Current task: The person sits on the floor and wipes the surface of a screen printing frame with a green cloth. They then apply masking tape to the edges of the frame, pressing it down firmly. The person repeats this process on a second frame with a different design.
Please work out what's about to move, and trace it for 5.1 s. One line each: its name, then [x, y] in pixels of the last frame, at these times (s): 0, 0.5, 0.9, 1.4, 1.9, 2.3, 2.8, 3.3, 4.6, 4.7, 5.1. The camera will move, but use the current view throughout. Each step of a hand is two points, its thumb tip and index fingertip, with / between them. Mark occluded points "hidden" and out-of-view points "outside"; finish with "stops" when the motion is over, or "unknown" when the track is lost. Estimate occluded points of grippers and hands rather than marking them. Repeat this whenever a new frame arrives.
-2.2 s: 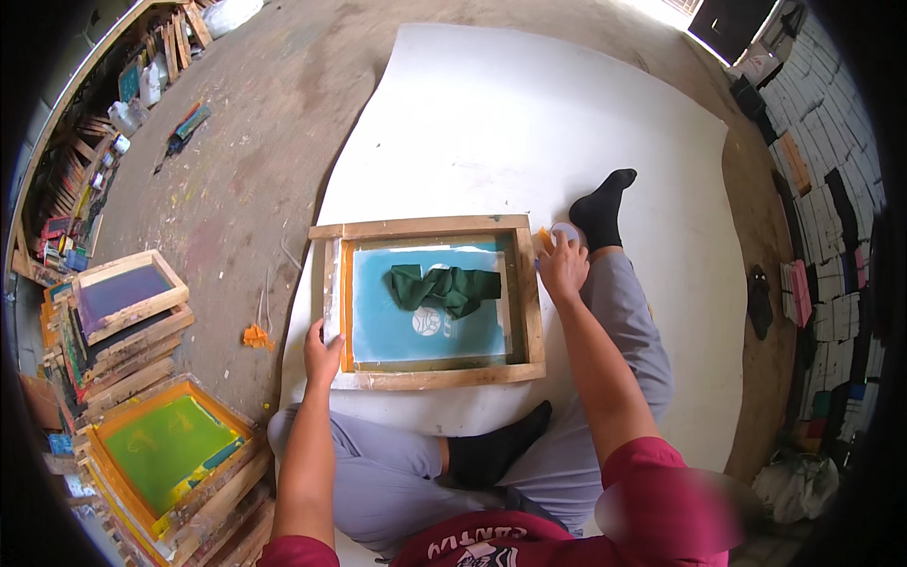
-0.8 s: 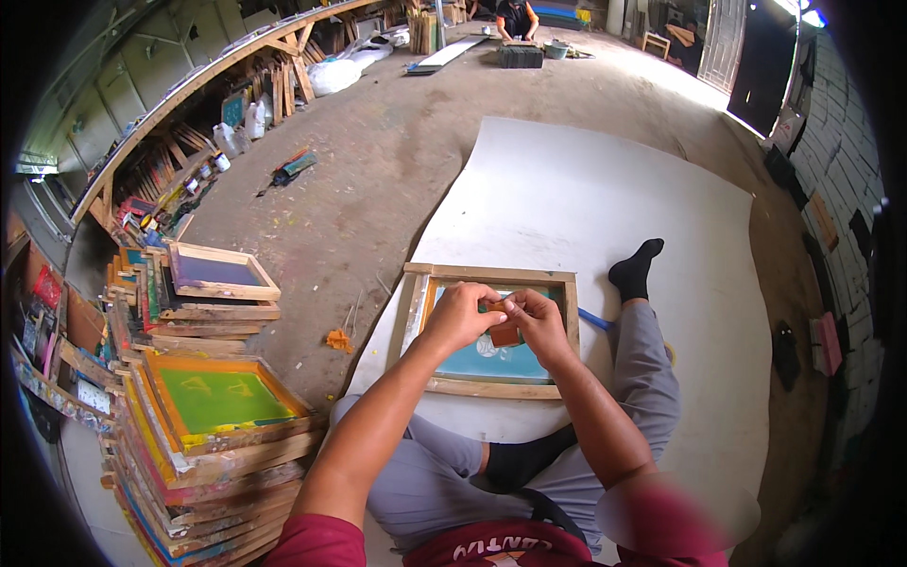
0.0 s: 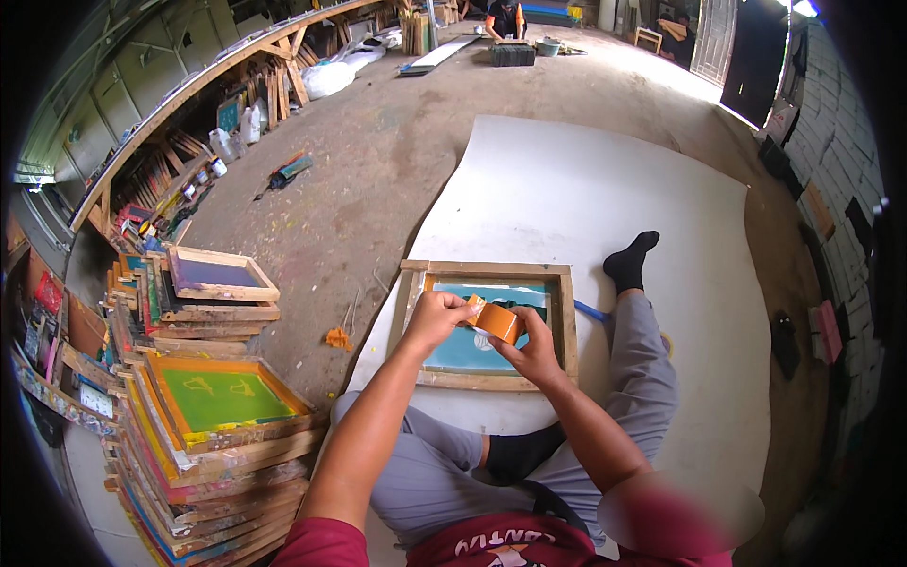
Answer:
wooden screen printing frame with blue mesh: [489, 340] [489, 340] [489, 340] [489, 340] [493, 326] [495, 330] [474, 326] [478, 316] [486, 301] stops
roll of orange tape: [499, 323] [535, 329] [570, 385] [567, 383] [548, 395] [542, 393] [533, 352] [526, 365] [569, 344] stops
strip of orange tape: hidden [465, 322] [489, 365] [488, 366] [473, 344] [493, 327] [461, 323] [453, 336] [486, 345] stops
left hand: [479, 307]/[472, 313] [411, 312]/[409, 317] [421, 356]/[419, 362] [421, 359]/[419, 366] [417, 321]/[413, 327] [445, 289]/[438, 289] [402, 312]/[397, 315] [393, 325]/[391, 331] [422, 341]/[418, 348] [423, 344]/[417, 349] [429, 344]/[422, 343]
right hand: [492, 340]/[507, 316] [534, 343]/[530, 321] [570, 374]/[576, 366] [569, 375]/[570, 370] [549, 379]/[557, 381] [545, 382]/[547, 384] [532, 341]/[535, 342] [529, 354]/[528, 353] [561, 354]/[567, 337] stops

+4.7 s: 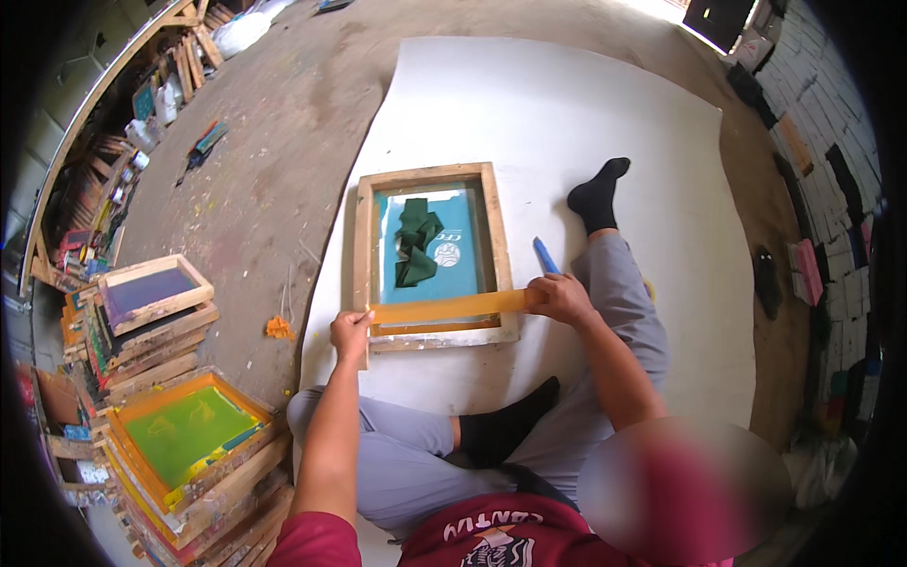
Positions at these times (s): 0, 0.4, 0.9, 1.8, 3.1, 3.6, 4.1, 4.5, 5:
roll of orange tape: [537, 299] [540, 299] [548, 295] [548, 295] [548, 295] [548, 295] [548, 295] [542, 297] [555, 294]
blue utility knife: [546, 257] [546, 257] [546, 257] [557, 245] [508, 307] [508, 311] [523, 311] [545, 280] [562, 276]
right hand: [529, 312]/[534, 291] [530, 307]/[536, 290] [497, 317]/[516, 280] [558, 255]/[569, 254] [516, 325]/[516, 291] [514, 334]/[517, 300] [528, 332]/[531, 302] [537, 291]/[554, 293] [555, 291]/[565, 289]

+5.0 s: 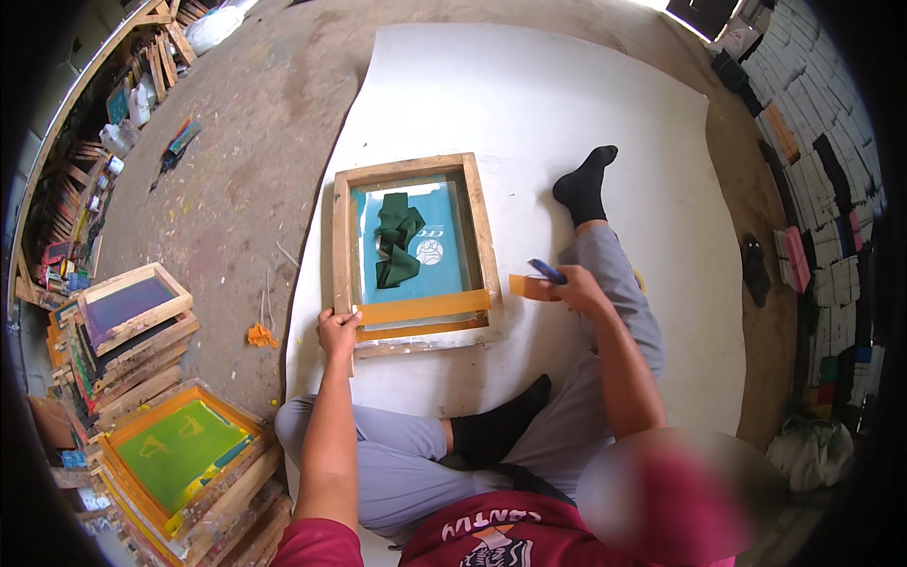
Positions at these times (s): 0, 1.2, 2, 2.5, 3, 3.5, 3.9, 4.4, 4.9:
roll of orange tape: [540, 289] [545, 209] stops
strip of orange tape: [422, 308] [412, 307] [381, 303] [392, 312] [414, 313] [427, 319] [439, 328] [438, 327] [446, 332]
left hand: [358, 315]/[352, 319] [352, 311]/[349, 314] [331, 301]/[323, 304] [314, 305]/[312, 310] [342, 317]/[342, 322] [356, 325]/[351, 328] [374, 336]/[370, 341] [369, 338]/[367, 338] [382, 343]/[378, 345]
right hand: [540, 286]/[550, 283] [471, 300]/[473, 282] [415, 310]/[421, 302] [463, 313]/[467, 311] [493, 305]/[494, 305] [496, 306]/[498, 306] [505, 310]/[508, 311] [507, 308]/[509, 307] [516, 315]/[518, 315]

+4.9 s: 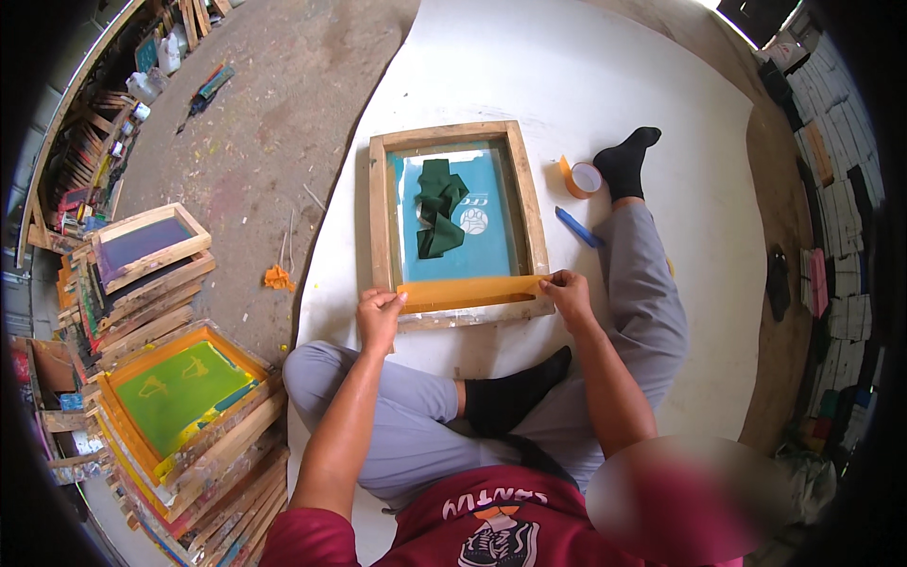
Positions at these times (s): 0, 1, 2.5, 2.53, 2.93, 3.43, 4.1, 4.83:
strip of orange tape: [471, 292] [464, 298] [466, 310] stops
left hand: [403, 296]/[399, 298] [397, 316]/[388, 311] [401, 326]/[401, 327] [400, 326]/[402, 326] [399, 327]/[402, 327] [398, 328]/[400, 333] stops
right hand: [542, 284]/[545, 284] [539, 292]/[550, 287] [542, 308]/[535, 306] [542, 308]/[535, 306] [540, 310]/[534, 309] [540, 313]/[534, 315] stops

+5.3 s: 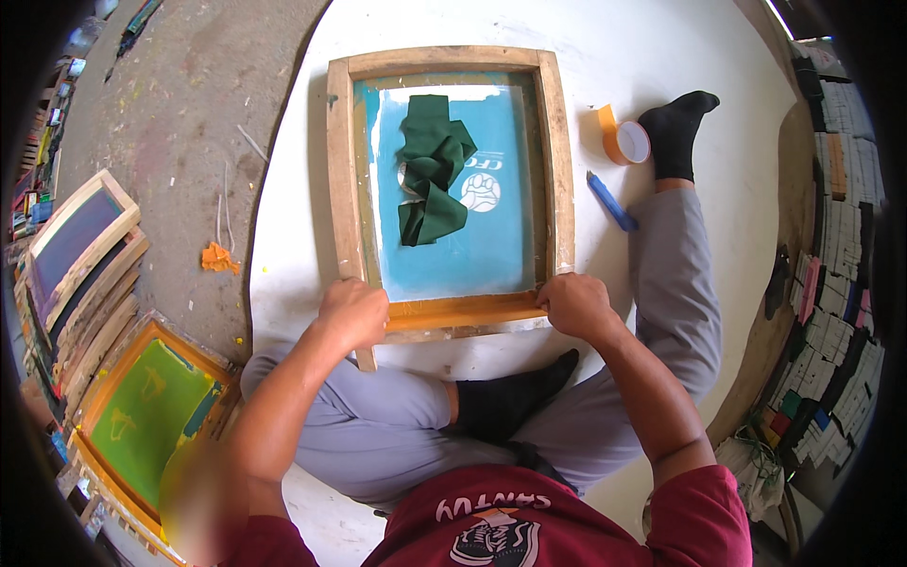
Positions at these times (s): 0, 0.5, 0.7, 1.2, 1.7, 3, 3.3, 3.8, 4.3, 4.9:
strip of orange tape: [463, 310] [465, 313] [462, 310] [455, 291] stops
left hand: [372, 320]/[373, 323] [387, 325]/[380, 299] [387, 343]/[389, 303] [374, 302]/[372, 287] [440, 291]/[435, 276] [378, 295]/[378, 274] [374, 289]/[375, 277] [367, 289]/[370, 279] [381, 310]/[375, 285] [384, 319]/[372, 291]
right hand: [552, 302]/[545, 302] [547, 314]/[549, 283] [534, 324]/[529, 289] [533, 293]/[525, 268] [479, 282]/[478, 270] [537, 283]/[534, 261] [537, 278]/[529, 266] [543, 281]/[536, 273] [545, 291]/[539, 275] [523, 298]/[535, 288]

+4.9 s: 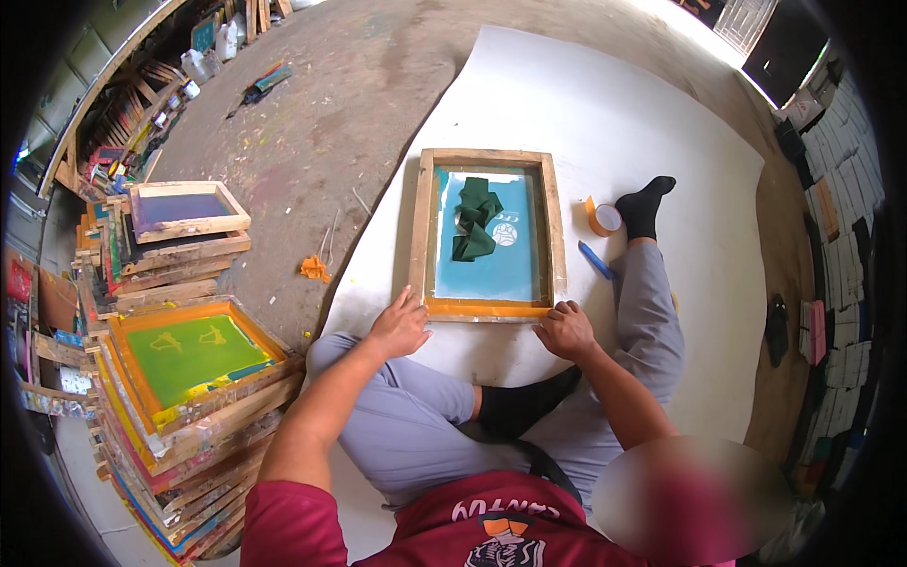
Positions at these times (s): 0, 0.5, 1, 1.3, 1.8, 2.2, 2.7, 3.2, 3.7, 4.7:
dark green cloth: [475, 218] [477, 219] [445, 282] [443, 281] [524, 286] [487, 282] [524, 287] [456, 282] [438, 285] [446, 284]
left hand: [431, 335]/[425, 314] [431, 315]/[407, 290] [426, 315]/[406, 290] [426, 317]/[404, 290] [426, 317]/[402, 293] [426, 318]/[403, 292] [426, 317]/[402, 291] [422, 330]/[407, 292] stops
right hand: [535, 328]/[545, 325] [485, 241]/[486, 221] [432, 312]/[434, 308] [431, 316]/[431, 307] [535, 316]/[538, 311] [478, 317]/[481, 315] [535, 315]/[537, 312] [447, 320]/[445, 315] [436, 321]/[432, 317] [454, 313]/[460, 315]

